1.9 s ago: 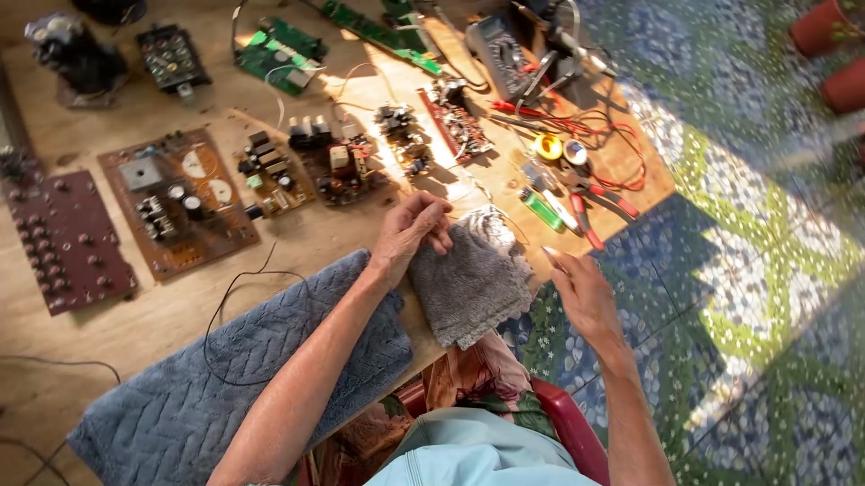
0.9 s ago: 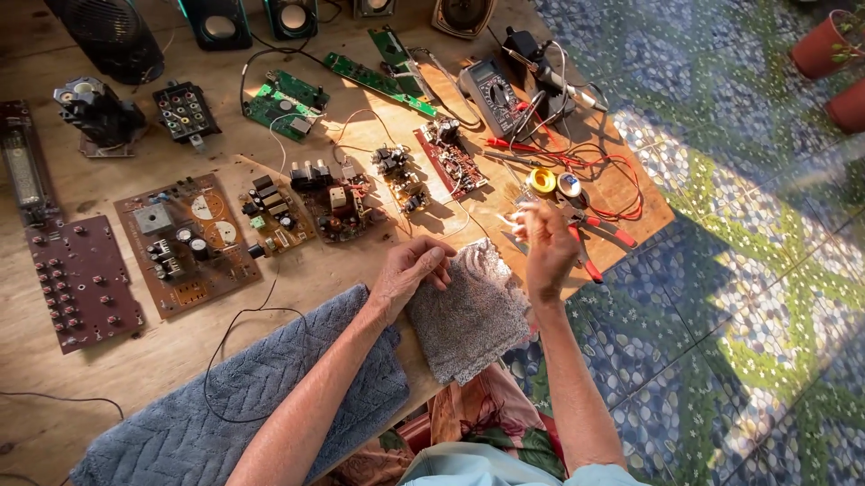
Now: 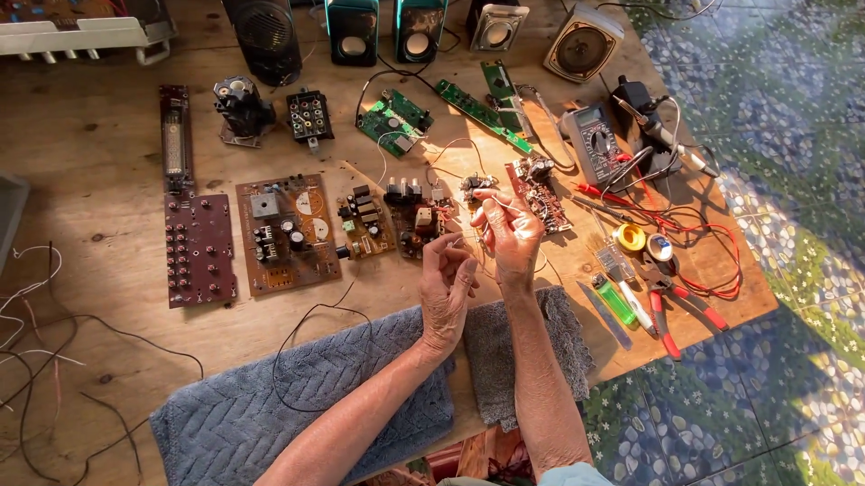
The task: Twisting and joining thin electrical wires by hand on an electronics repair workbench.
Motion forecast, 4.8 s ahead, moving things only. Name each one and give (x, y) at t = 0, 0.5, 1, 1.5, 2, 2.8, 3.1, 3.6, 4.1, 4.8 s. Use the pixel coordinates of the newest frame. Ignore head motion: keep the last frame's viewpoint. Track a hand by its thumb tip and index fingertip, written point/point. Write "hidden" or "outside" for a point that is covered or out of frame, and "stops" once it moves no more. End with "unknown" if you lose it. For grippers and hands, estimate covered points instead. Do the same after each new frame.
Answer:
left hand: (471, 257)/(458, 239) (479, 262)/(489, 258) (471, 259)/(483, 259) (458, 251)/(469, 251) (455, 249)/(466, 255) (456, 254)/(468, 259) (456, 255)/(469, 262) (460, 257)/(472, 266) (462, 257)/(475, 263) (458, 251)/(468, 252)
right hand: (487, 199)/(478, 194) (467, 207)/(457, 204) (491, 203)/(478, 197) (460, 234)/(455, 230) (456, 244)/(452, 236) (457, 237)/(457, 240) (458, 238)/(457, 241) (463, 238)/(460, 243) (465, 235)/(461, 239) (460, 242)/(461, 231)

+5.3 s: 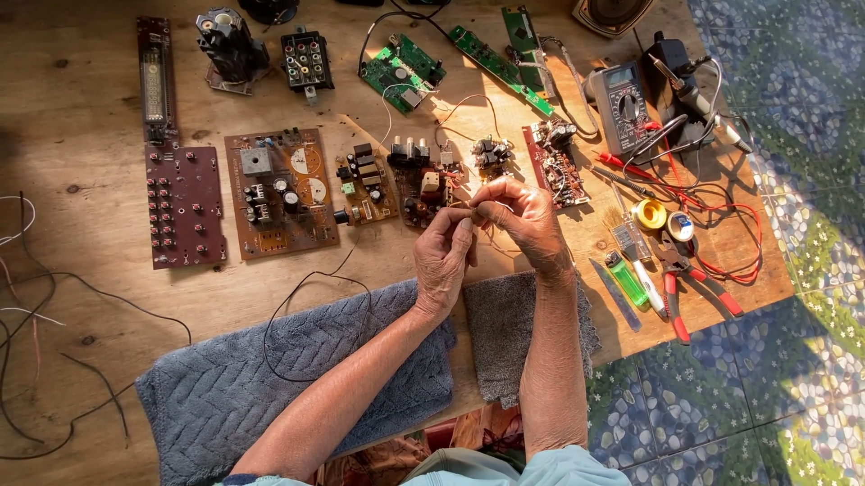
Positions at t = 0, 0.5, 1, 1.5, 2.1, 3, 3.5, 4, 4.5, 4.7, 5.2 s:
right hand: (477, 202)/(476, 198) (473, 203)/(472, 201) (471, 207)/(467, 204) (475, 202)/(472, 200) (471, 206)/(470, 203) (482, 201)/(480, 201) (492, 192)/(484, 196) (476, 204)/(477, 200) (478, 201)/(477, 199) (479, 197)/(476, 196) (480, 189)/(478, 192)

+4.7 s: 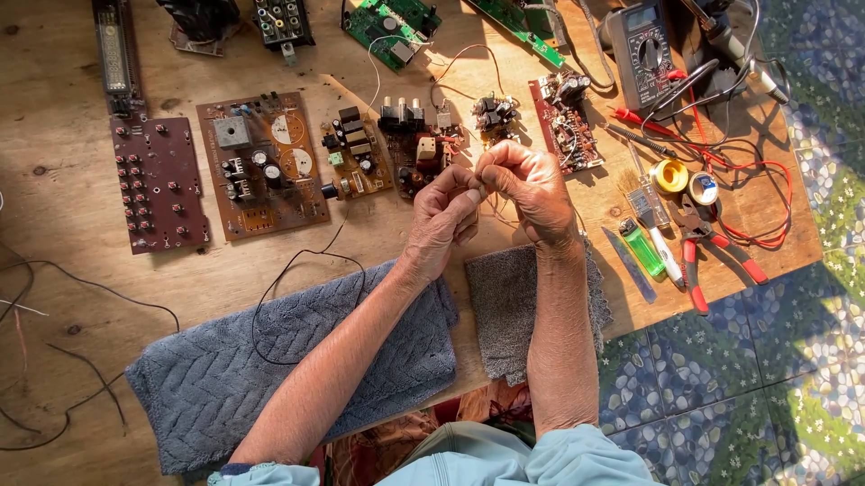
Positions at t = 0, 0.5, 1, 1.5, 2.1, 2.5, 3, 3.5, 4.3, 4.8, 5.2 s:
thin orange wire: (495, 211) (491, 208) (511, 220) (517, 223) (529, 227) (531, 232) (518, 224) stops
left hand: (479, 193)/(478, 192) (475, 190)/(477, 189) (500, 205)/(502, 204) (507, 211)/(507, 208) (517, 215)/(514, 215) (520, 229)/(518, 225) (517, 228)/(517, 226) stops
right hand: (479, 165)/(476, 163) (481, 155)/(479, 158) (539, 130)/(529, 135) (632, 279)/(642, 266) (680, 345)/(688, 338) (593, 263)/(603, 259) (520, 228)/(529, 217) (522, 227)/(526, 217) (526, 226)/(526, 223) (528, 226)/(525, 218) (524, 221)/(526, 221)

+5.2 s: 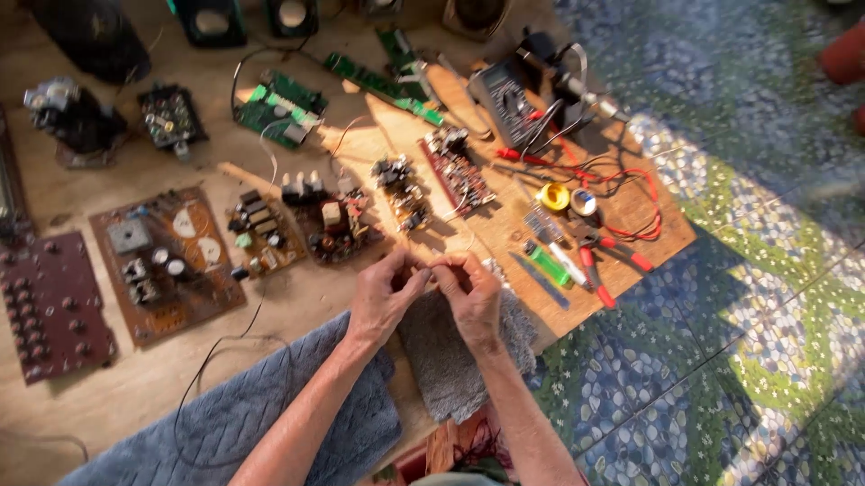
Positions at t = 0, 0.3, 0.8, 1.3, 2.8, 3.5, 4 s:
thin orange wire: (427, 267) (428, 268) (425, 264) (427, 267) (445, 275) stops
left hand: (427, 268)/(425, 272) (426, 273)/(425, 272) (424, 270)/(416, 279) (427, 270)/(423, 274) (441, 282)/(438, 284) stops
right hand: (430, 261)/(433, 261) (432, 269)/(434, 266) (432, 271)/(434, 266) (432, 268)/(433, 267) (458, 277)/(457, 274) (448, 273)/(451, 272) (444, 271)/(449, 281)

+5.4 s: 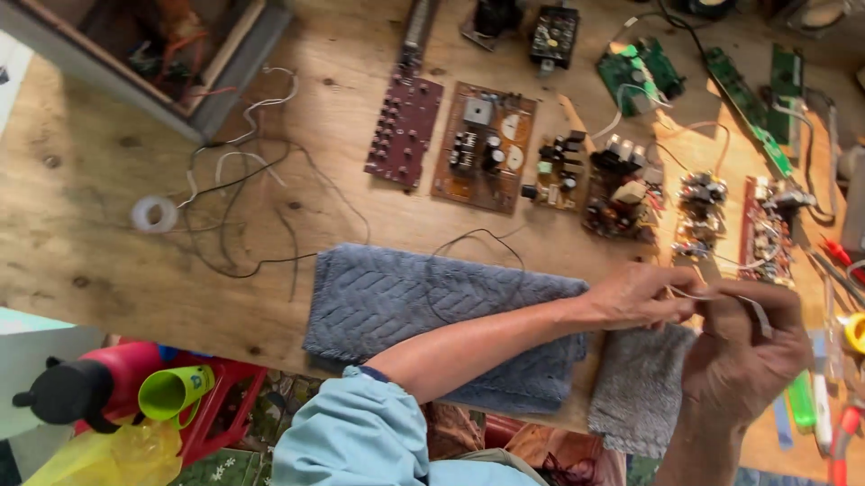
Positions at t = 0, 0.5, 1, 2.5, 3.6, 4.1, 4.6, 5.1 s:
short white wire: (741, 300) (313, 173) (264, 151) stops
thin orange wire: (700, 286) (742, 320) hidden (701, 315) stops
left hand: (697, 306)/(691, 309) (622, 247)/(625, 245) (650, 269)/(658, 265) (691, 302)/(694, 304) (686, 308)/(684, 307) (688, 311)/(674, 311) (686, 306)/(658, 307) (679, 304)/(688, 304)
right hand: (711, 289)/(727, 287) (316, 175)/(306, 167) (417, 279)/(397, 276) (689, 342)/(681, 338) (688, 347)/(680, 342) (688, 346)/(681, 340) (691, 347)/(674, 362) (661, 342)/(671, 334)

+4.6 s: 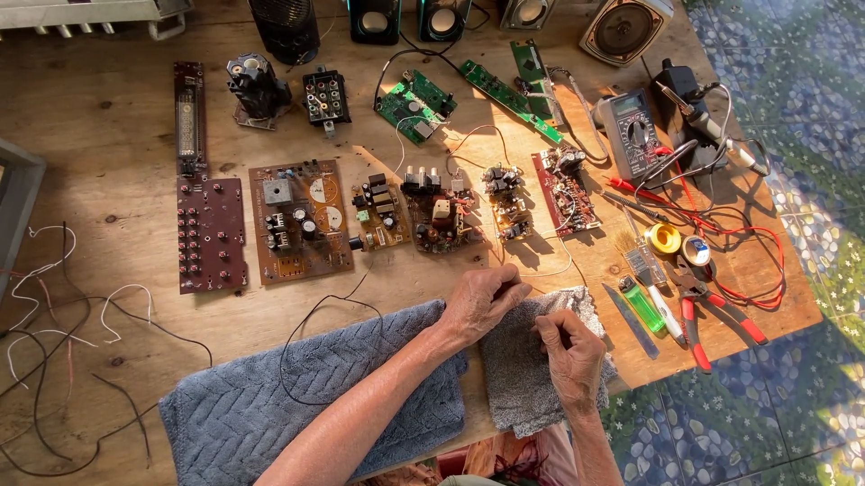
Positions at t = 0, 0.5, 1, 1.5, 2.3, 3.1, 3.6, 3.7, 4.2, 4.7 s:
left hand: (526, 285)/(506, 296) (518, 287)/(525, 284) (520, 307)/(523, 295) (527, 307)/(518, 301) (523, 305)/(517, 300) (525, 304)/(516, 301) (536, 306)/(524, 303) (537, 306)/(525, 304) (527, 307)/(531, 303) (527, 302)/(526, 299)
right hand: (540, 320)/(538, 337) (523, 323)/(526, 314) (528, 320)/(535, 301) (531, 318)/(538, 303) (533, 318)/(536, 305) stops

